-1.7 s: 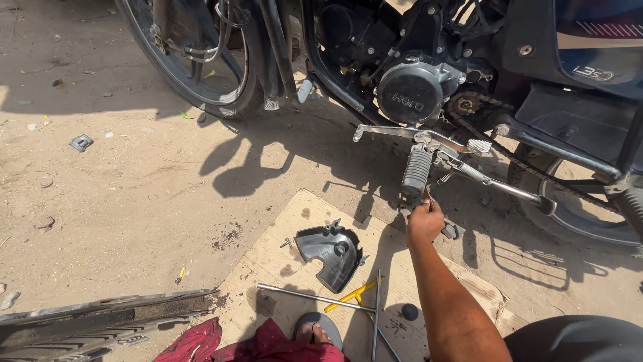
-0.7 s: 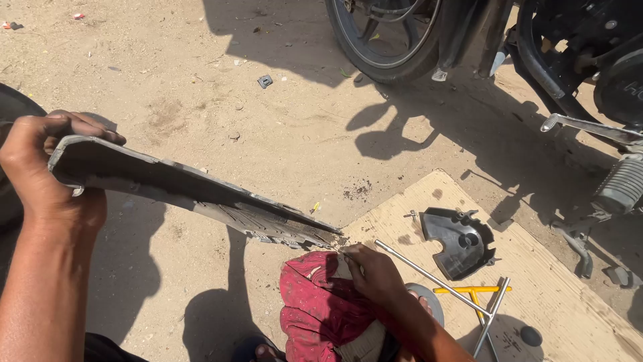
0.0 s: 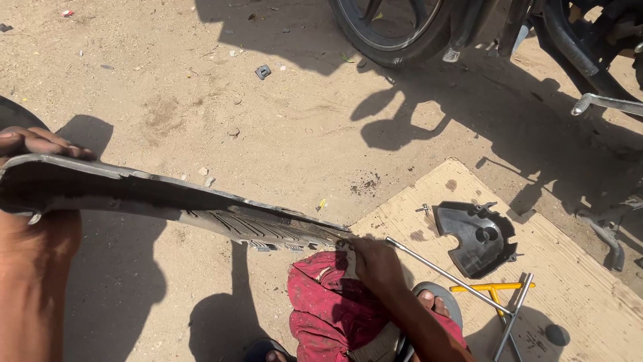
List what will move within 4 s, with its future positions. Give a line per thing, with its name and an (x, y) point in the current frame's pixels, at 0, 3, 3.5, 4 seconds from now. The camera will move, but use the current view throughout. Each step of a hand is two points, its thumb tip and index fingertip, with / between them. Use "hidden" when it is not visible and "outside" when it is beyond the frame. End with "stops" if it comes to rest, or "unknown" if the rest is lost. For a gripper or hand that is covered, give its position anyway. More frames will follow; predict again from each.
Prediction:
flat yellow scraper blade: (337, 234) (349, 236) (346, 230) (369, 229)
right hand: (361, 250)/(353, 239) (359, 236)/(364, 236) (360, 233)/(363, 230) (380, 231)/(380, 229)

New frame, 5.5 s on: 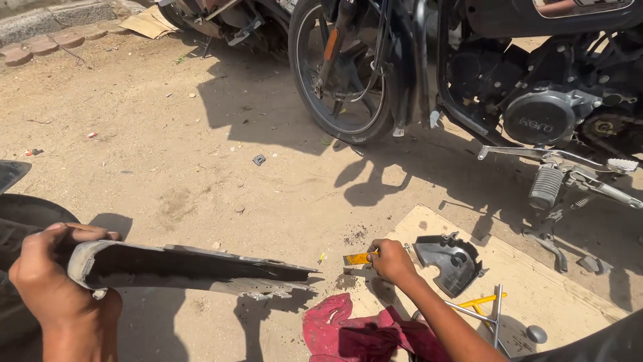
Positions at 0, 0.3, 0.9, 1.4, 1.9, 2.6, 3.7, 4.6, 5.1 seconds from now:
long dusty chain cover: (186, 269) (194, 265) (223, 254) (218, 256) (242, 249) (236, 256) (246, 247) (246, 247) (241, 246)
flat yellow scraper blade: (362, 258) (383, 234) (453, 154) (493, 163) (498, 109) (276, 271) (272, 262) (254, 248) (279, 274)
left hand: (55, 235)/(91, 234) (76, 212)/(110, 213) (119, 196)/(154, 206) (159, 193)/(185, 216) (182, 187)/(208, 204) (177, 195)/(206, 214) (201, 200)/(227, 214) (200, 201)/(225, 213) (194, 202)/(219, 213)
right hand: (369, 256)/(372, 251) (397, 232)/(389, 225) (469, 152)/(470, 155) (513, 159)/(509, 165) (518, 126)/(518, 137) (301, 278)/(299, 271) (298, 272)/(295, 271) (281, 265)/(266, 247) (303, 297)/(285, 287)

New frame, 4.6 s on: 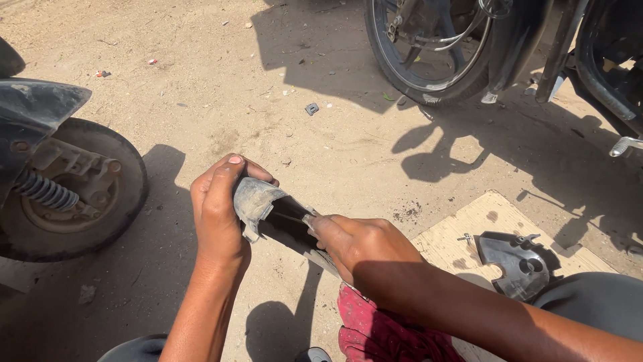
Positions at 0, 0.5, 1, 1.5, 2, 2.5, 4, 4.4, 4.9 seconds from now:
long dusty chain cover: (289, 225) (284, 223) (281, 225) (280, 225) (261, 203) (280, 216) (289, 213) (294, 214) (288, 219)
flat yellow scraper blade: (299, 220) (325, 245) (292, 232) (300, 234) hidden hidden hidden hidden hidden
left hand: (237, 163)/(268, 180) (230, 164)/(260, 179) (227, 165)/(259, 180) (227, 166)/(254, 181) (221, 154)/(244, 168) (204, 157)/(226, 170) (212, 155)/(236, 167) (218, 155)/(243, 167) (215, 162)/(240, 174)
right hand: (329, 245)/(314, 221) (349, 277)/(330, 261) (337, 274)/(304, 251) (347, 266)/(312, 244) (309, 245)/(285, 218) (329, 249)/(293, 224) (304, 245)/(280, 225) (313, 248)/(291, 218) (330, 243)/(306, 219)

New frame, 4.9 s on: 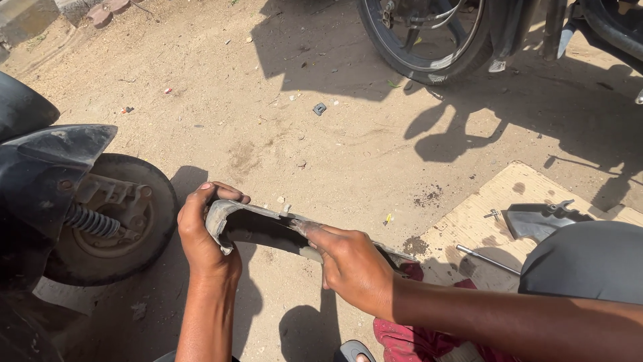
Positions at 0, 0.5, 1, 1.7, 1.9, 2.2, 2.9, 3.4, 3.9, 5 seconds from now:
flat yellow scraper blade: hidden (294, 233) (295, 233) (296, 232) (293, 227) (298, 239) (309, 240) (317, 242) hidden hidden
left hand: (205, 189)/(230, 196) (202, 186)/(229, 192) (207, 186)/(234, 192) (210, 185)/(236, 191) (212, 181)/(241, 189) (209, 189)/(237, 198) (207, 184)/(237, 194) (208, 180)/(238, 188) (208, 180)/(240, 190) (211, 180)/(245, 189)
right hand: (325, 250)/(301, 229) (332, 255)/(302, 234) (320, 266)/(295, 249) (348, 265)/(309, 240) (334, 255)/(298, 231) (349, 261)/(307, 245) (346, 255)/(313, 241) (349, 257)/(322, 244) (331, 245)/(310, 232) (326, 259)/(315, 243)

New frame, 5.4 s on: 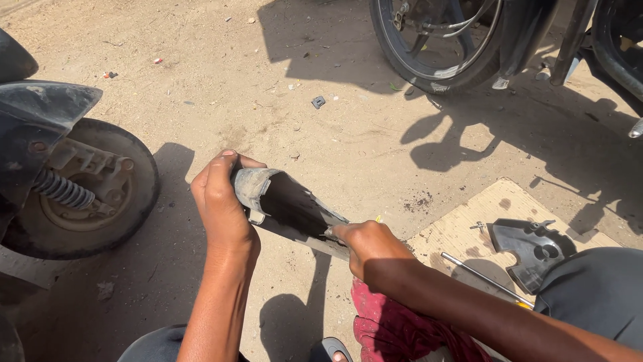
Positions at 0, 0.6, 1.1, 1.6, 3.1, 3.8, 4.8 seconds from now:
left hand: (228, 156)/(261, 171) (229, 156)/(261, 170) (227, 155)/(260, 169) (230, 155)/(263, 172) (228, 157)/(260, 173) (222, 160)/(256, 174) (243, 152)/(277, 173)
right hand: (361, 252)/(336, 235) (343, 242)/(318, 225) (348, 241)/(326, 229) (333, 238)/(318, 223) (336, 248)/(333, 240) (346, 257)/(334, 239) (336, 242)/(337, 242)

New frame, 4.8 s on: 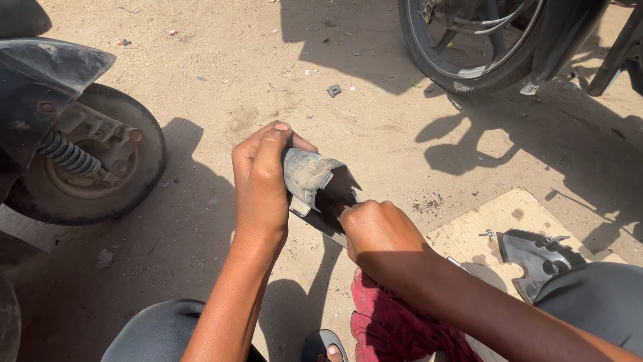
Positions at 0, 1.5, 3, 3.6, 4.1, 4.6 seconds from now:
long dusty chain cover: (330, 197) (327, 197) (323, 197) (323, 198) (317, 197) (322, 205)
flat yellow scraper blade: hidden hidden hidden (340, 212) (350, 222) (346, 224)
left hand: (279, 129)/(310, 156) (277, 128)/(307, 155) (277, 128)/(307, 152) (271, 129)/(304, 152) (266, 130)/(296, 153) (266, 135)/(297, 158)
right hand: (358, 234)/(358, 233) (361, 230)/(353, 218) (365, 242)/(347, 226) (356, 225)/(357, 222) (376, 244)/(353, 223) (377, 246)/(359, 227)

